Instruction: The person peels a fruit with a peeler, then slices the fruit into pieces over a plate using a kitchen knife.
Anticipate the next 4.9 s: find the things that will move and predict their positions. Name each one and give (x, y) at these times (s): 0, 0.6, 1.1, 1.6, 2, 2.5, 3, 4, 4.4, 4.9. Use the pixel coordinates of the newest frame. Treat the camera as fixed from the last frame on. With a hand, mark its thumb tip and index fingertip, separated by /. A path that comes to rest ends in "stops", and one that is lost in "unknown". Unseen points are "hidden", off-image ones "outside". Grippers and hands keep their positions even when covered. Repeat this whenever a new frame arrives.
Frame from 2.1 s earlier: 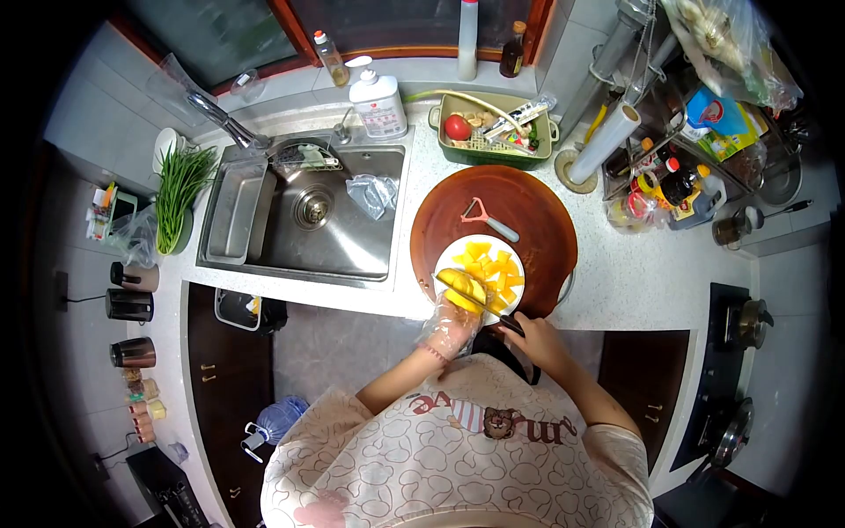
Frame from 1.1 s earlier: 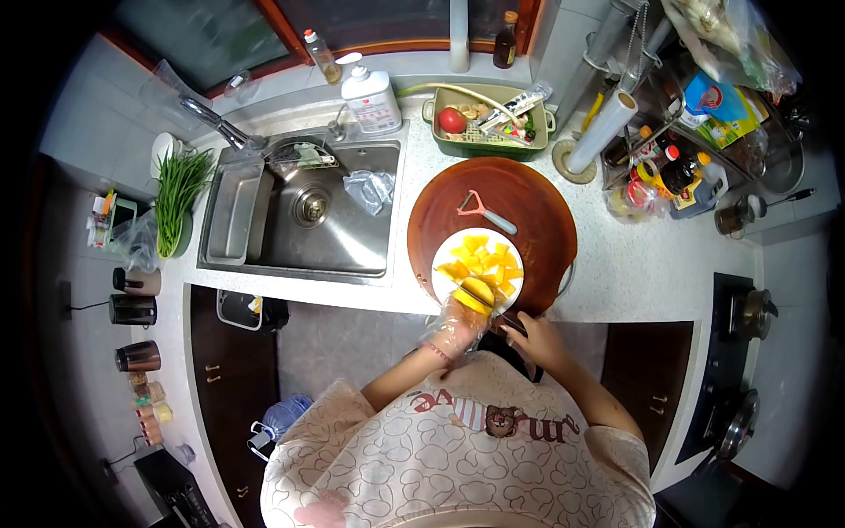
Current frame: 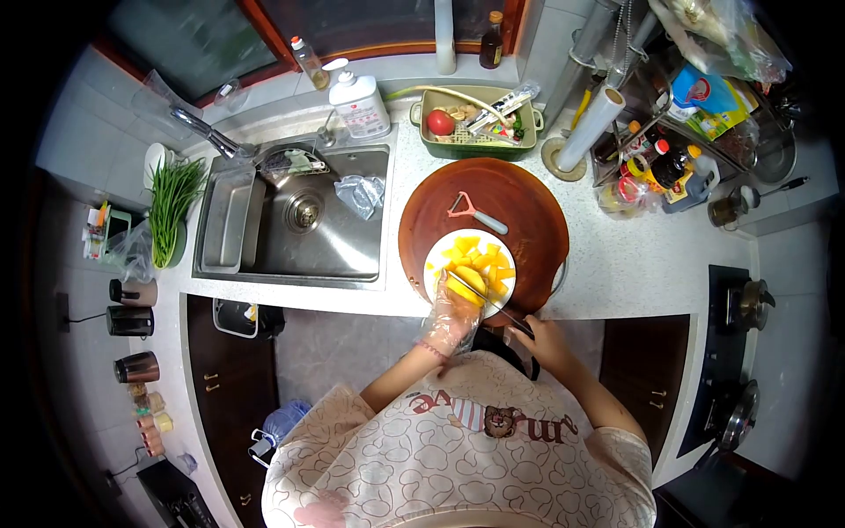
kitchen cleaver with dark handle: (488, 301) (493, 293) (488, 293) (483, 292) (485, 281) (505, 282) (520, 263) (515, 274) (514, 277) (531, 247)
peeled yellow mango: (465, 286) (474, 280) (475, 284) (473, 297) (451, 278) (448, 262) (451, 255) (460, 260) (459, 260) (448, 237)
left hand: (445, 269)/(470, 261) (465, 276)/(474, 263) (475, 283)/(480, 269) (474, 283)/(480, 272) (462, 281)/(467, 265) (452, 272)/(460, 268) (429, 263)/(427, 257) (459, 270)/(453, 244) (458, 269)/(453, 247) (443, 232)/(448, 227)
right hand: (513, 331)/(523, 327) (517, 327)/(531, 325) (514, 324)/(529, 323) (508, 320)/(523, 318) (513, 316)/(529, 314) (531, 319)/(537, 317) (545, 303)/(550, 310) (530, 315)/(529, 326) (528, 319)/(529, 336) (538, 309)/(530, 312)

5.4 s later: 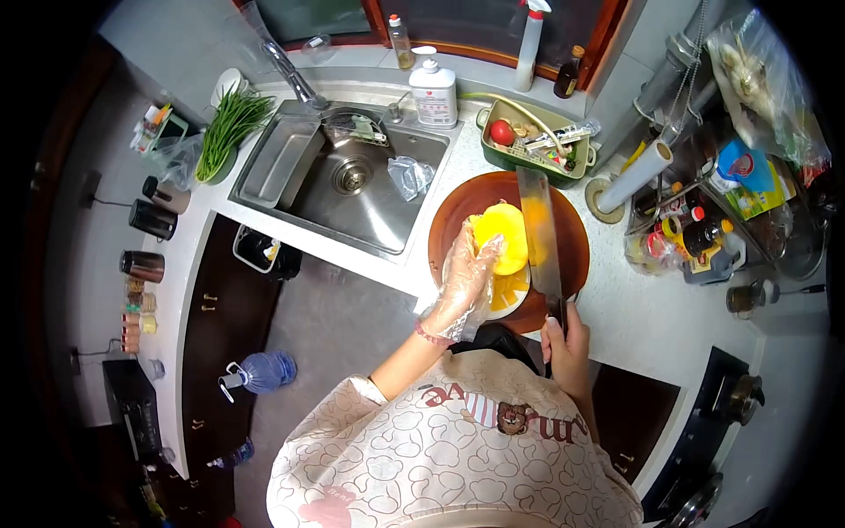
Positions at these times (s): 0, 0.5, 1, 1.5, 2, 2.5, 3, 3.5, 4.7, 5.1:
kitchen cleaver with dark handle: (543, 244) (584, 244) (537, 253) (528, 248) (537, 244) (526, 245) (510, 252) (494, 251) (495, 270) (468, 283)
peeled yellow mango: (500, 239) (519, 264) (508, 261) (501, 256) (503, 253) (496, 254) (483, 257) (473, 259) (472, 272) (451, 284)
left hand: (499, 241)/(496, 223) (514, 260)/(523, 246) (514, 262)/(499, 241) (510, 256)/(503, 240) (510, 254)/(506, 236) (505, 257)/(500, 238) (489, 257)/(487, 244) (480, 259)/(479, 249) (474, 270)/(470, 264) (451, 275)/(452, 272)
right hand: (548, 316)/(550, 327) (600, 324)/(587, 325) (559, 327)/(562, 321) (547, 320)/(557, 316) (556, 316)/(562, 319) (546, 315)/(556, 316) (533, 312)/(542, 313) (516, 304)/(522, 298) (510, 314)/(512, 313) (478, 324)/(487, 323)

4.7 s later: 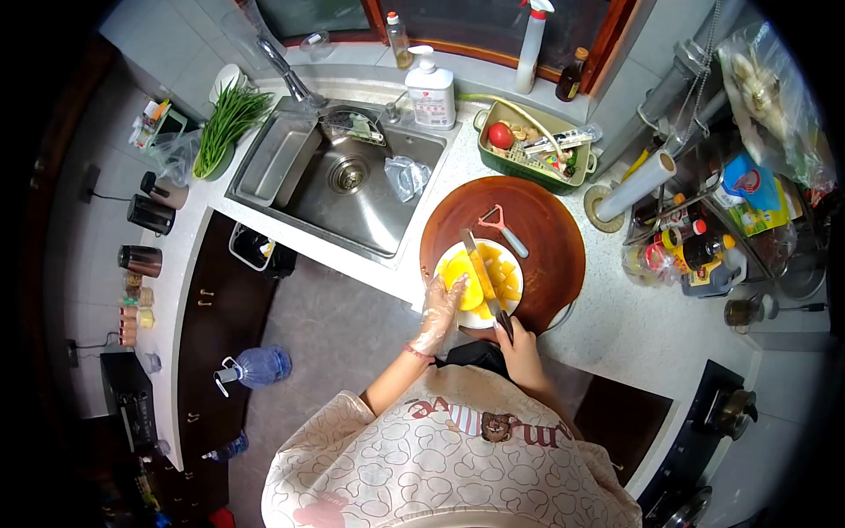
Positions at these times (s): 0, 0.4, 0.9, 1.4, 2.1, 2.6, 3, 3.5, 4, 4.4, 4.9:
kitchen cleaver with dark handle: (485, 281) (458, 292) (467, 285) (468, 299) (475, 297) (472, 292) (476, 292) (475, 294) (490, 284) (491, 270) (495, 260)
peeled yellow mango: (462, 281) (440, 292) (448, 283) (460, 278) (473, 276) (476, 279) (479, 280) (474, 290) (465, 279) (461, 271) (468, 272)
left hand: (463, 280)/(461, 273) (441, 284)/(442, 280) (447, 272)/(450, 271) (455, 260)/(468, 259) (471, 261)/(482, 257) (476, 263)/(491, 262) (471, 264)/(487, 264) (466, 285)/(478, 283) (457, 264)/(459, 259) (458, 260)/(456, 257) (475, 263)/(469, 259)
right hand: (497, 327)/(501, 325) (466, 335)/(476, 333) (473, 332)/(485, 329) (497, 347)/(512, 336) (518, 336)/(536, 320) (515, 332)/(531, 317) (518, 332)/(535, 321) (515, 330)/(528, 319) (511, 332)/(519, 331) (502, 331)/(511, 330) (507, 323)/(512, 326)

